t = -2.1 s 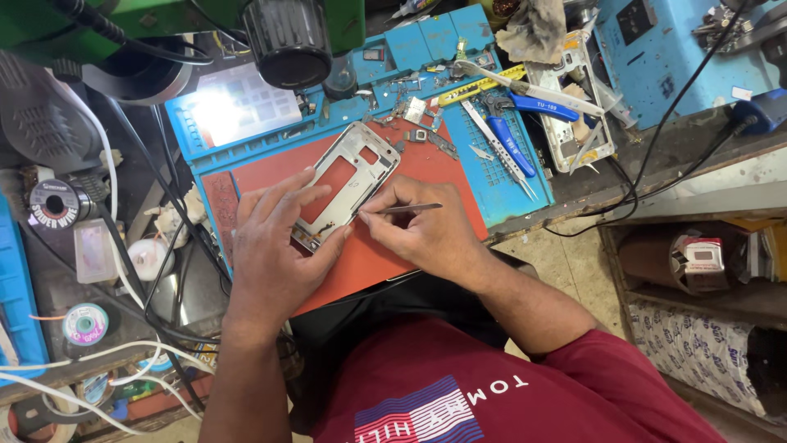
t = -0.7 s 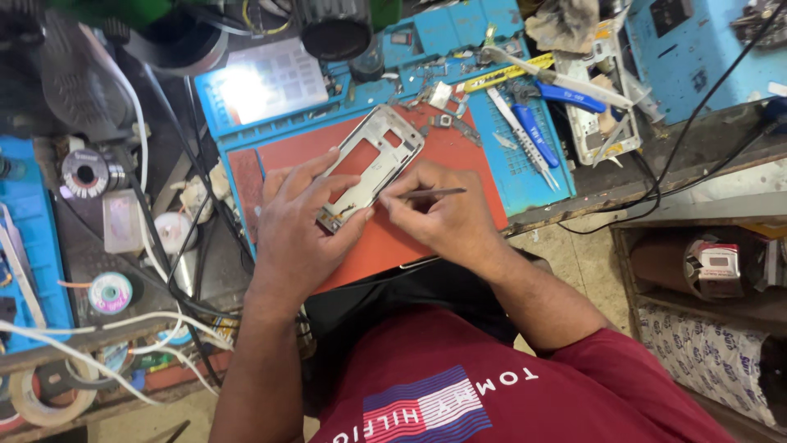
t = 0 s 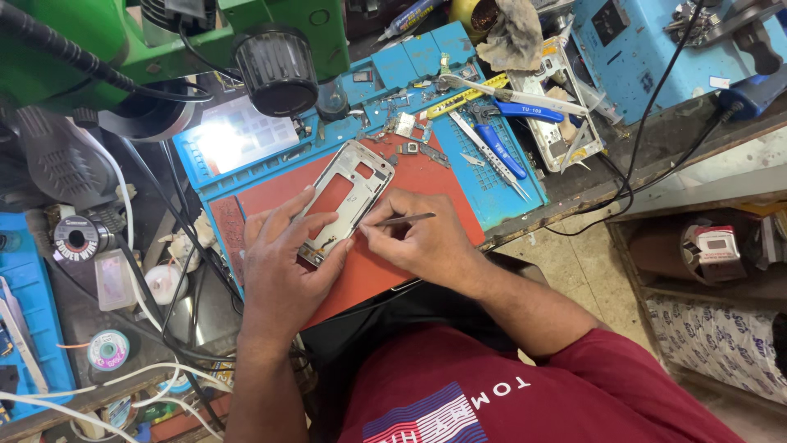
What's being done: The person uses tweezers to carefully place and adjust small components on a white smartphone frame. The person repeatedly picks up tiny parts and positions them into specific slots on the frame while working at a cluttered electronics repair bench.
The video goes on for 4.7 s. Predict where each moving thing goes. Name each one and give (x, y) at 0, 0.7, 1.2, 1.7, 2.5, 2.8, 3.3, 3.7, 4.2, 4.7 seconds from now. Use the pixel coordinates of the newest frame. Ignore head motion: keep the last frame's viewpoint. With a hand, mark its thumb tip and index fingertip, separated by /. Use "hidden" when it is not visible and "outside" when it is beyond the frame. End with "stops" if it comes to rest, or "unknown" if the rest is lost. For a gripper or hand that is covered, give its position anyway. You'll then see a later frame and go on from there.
metal tweezers: (398, 220) (364, 197) (350, 203) (343, 216) (319, 276) (326, 287) (328, 318) (321, 381) outside outside
white smartphone frame: (341, 203) (313, 174) (297, 179) (280, 201) (265, 253) (263, 270) (266, 301) (251, 367) (238, 430) outside
left hand: (347, 246)/(332, 216) (320, 215)/(304, 185) (301, 221)/(285, 191) (284, 245)/(268, 215) (267, 300)/(252, 270) (267, 317)/(251, 288) (269, 349)/(253, 321) (253, 420)/(235, 391) outside outside
right hand: (367, 234)/(370, 225) (337, 210)/(339, 201) (322, 214)/(324, 204) (307, 231)/(310, 223) (290, 289)/(293, 279) (290, 298)/(296, 288) (290, 331)/(296, 322) (280, 393)/(289, 384) outside outside

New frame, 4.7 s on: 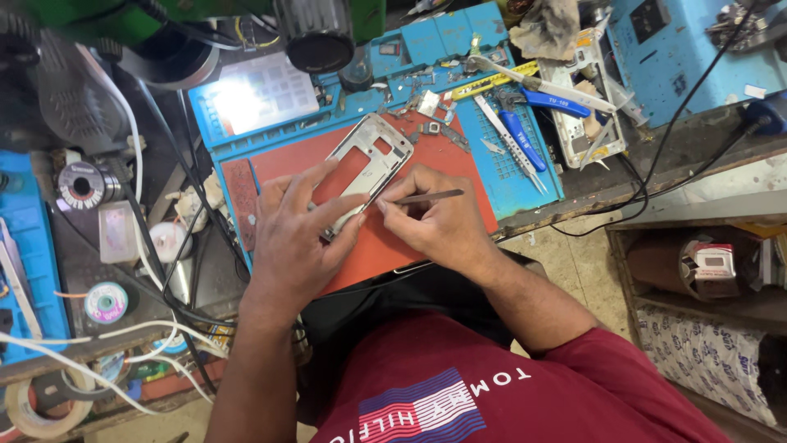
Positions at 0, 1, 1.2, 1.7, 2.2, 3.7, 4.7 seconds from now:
metal tweezers: (423, 198) (463, 207) (468, 225) (478, 262) (457, 296) (411, 340) (415, 331)
white smartphone frame: (357, 178) (373, 195) (379, 215) (386, 258) (388, 279) (354, 277) (358, 273)
left hand: (358, 221)/(362, 196) (373, 255)/(362, 243) (377, 271)/(363, 261) (499, 416)/(521, 403) (390, 328)/(348, 274) (357, 324)/(313, 273) (360, 322)/(324, 274)
right hand: (384, 205)/(392, 203) (418, 210)/(429, 210) (423, 227)/(434, 227) (438, 270)/(435, 257) (425, 305)/(425, 295) (376, 329)/(390, 324) (388, 312)/(400, 310)

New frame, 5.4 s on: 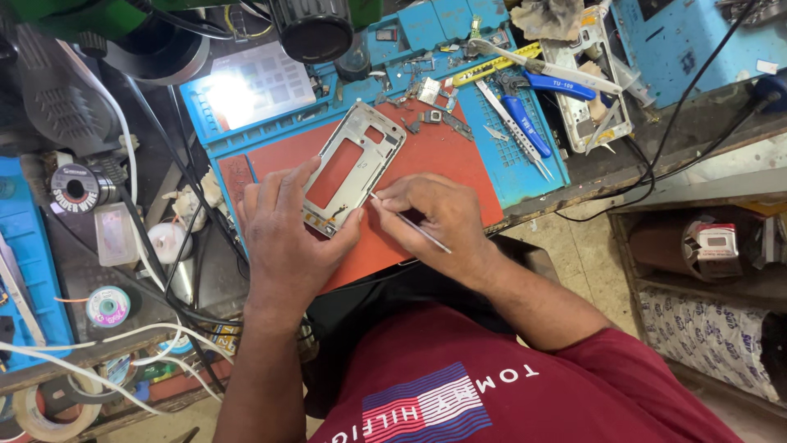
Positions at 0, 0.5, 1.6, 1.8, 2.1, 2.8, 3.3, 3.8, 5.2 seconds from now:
metal tweezers: (411, 224) (416, 207) (415, 212) (412, 221) stops
white smartphone frame: (350, 169) (358, 152) (355, 161) (354, 164) (353, 167) (353, 171) (355, 166) stops
left hand: (356, 214)/(315, 159) (366, 196)/(325, 139) (361, 209)/(320, 152) unknown
right hand: (379, 211)/(391, 204) (388, 195)/(399, 188) (386, 196)/(397, 191) (383, 210)/(394, 203) stops

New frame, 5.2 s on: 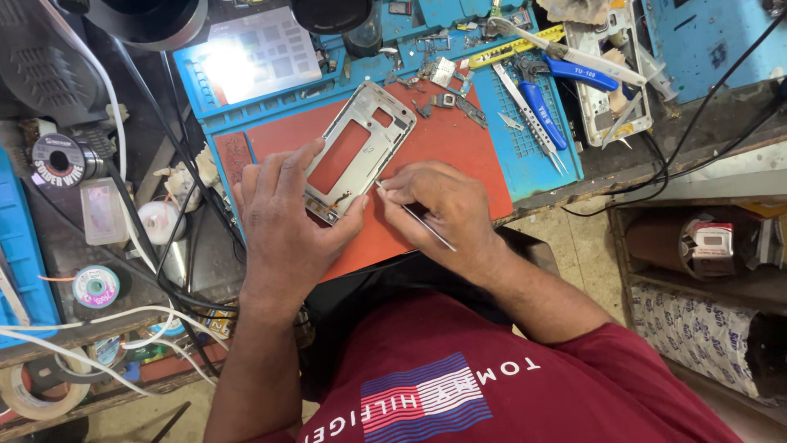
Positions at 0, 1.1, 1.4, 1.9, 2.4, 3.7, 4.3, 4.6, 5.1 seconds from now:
metal tweezers: (417, 218) (417, 212) (417, 213) (420, 212) (421, 212) (424, 203) (422, 212) (417, 224) (418, 226)
white smartphone frame: (357, 153) (356, 152) (356, 151) (359, 152) (360, 151) (361, 144) (357, 157) (353, 165) (352, 173)
left hand: (361, 203)/(320, 143) (359, 200)/(318, 141) (360, 200)/(319, 141) (363, 202)/(322, 142) (363, 201)/(323, 141) (365, 196)/(326, 134) (361, 209)/(321, 148) (360, 216)/(318, 156) (359, 223)/(317, 164)
right hand: (386, 202)/(401, 195) (385, 197)/(400, 190) (386, 198)/(400, 191) (389, 198)/(403, 191) (391, 198)/(405, 190) (395, 187)/(408, 180) (391, 192)/(404, 191) (387, 203)/(402, 203) (390, 209)/(402, 207)

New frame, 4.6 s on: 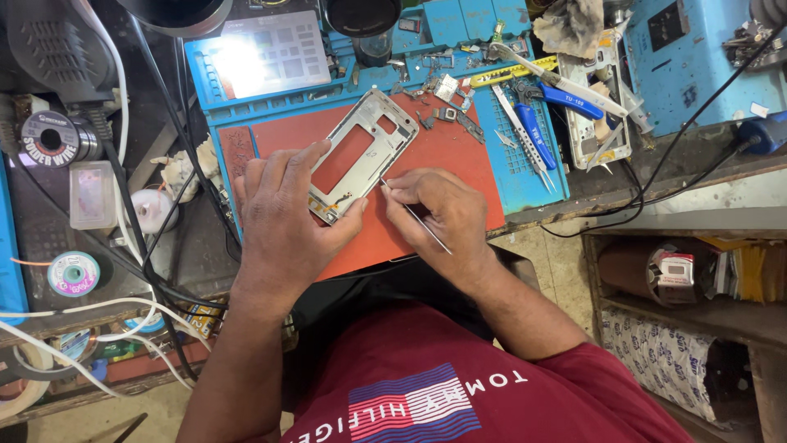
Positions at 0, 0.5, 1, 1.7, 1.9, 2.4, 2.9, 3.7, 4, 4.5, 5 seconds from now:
metal tweezers: (417, 218) (417, 220) (417, 229) (422, 232) (419, 240) (423, 240) (426, 235) (430, 226) stops
white smartphone frame: (358, 155) (356, 163) (356, 172) (358, 179) (360, 182) (364, 182) (364, 183) (364, 177) stops
left hand: (359, 207)/(325, 143) (358, 214)/(323, 151) (357, 223)/(325, 159) (359, 229)/(329, 169) (361, 230)/(331, 169) (365, 234)/(334, 174) (364, 233)/(332, 172) (365, 227)/(333, 166) stops
right hand: (388, 196)/(404, 196) (390, 202)/(403, 201) (389, 209)/(402, 208) (395, 211)/(408, 209) (394, 218)/(407, 216) (396, 220)/(409, 218) (399, 213)/(413, 213) (400, 208)/(412, 206) stops

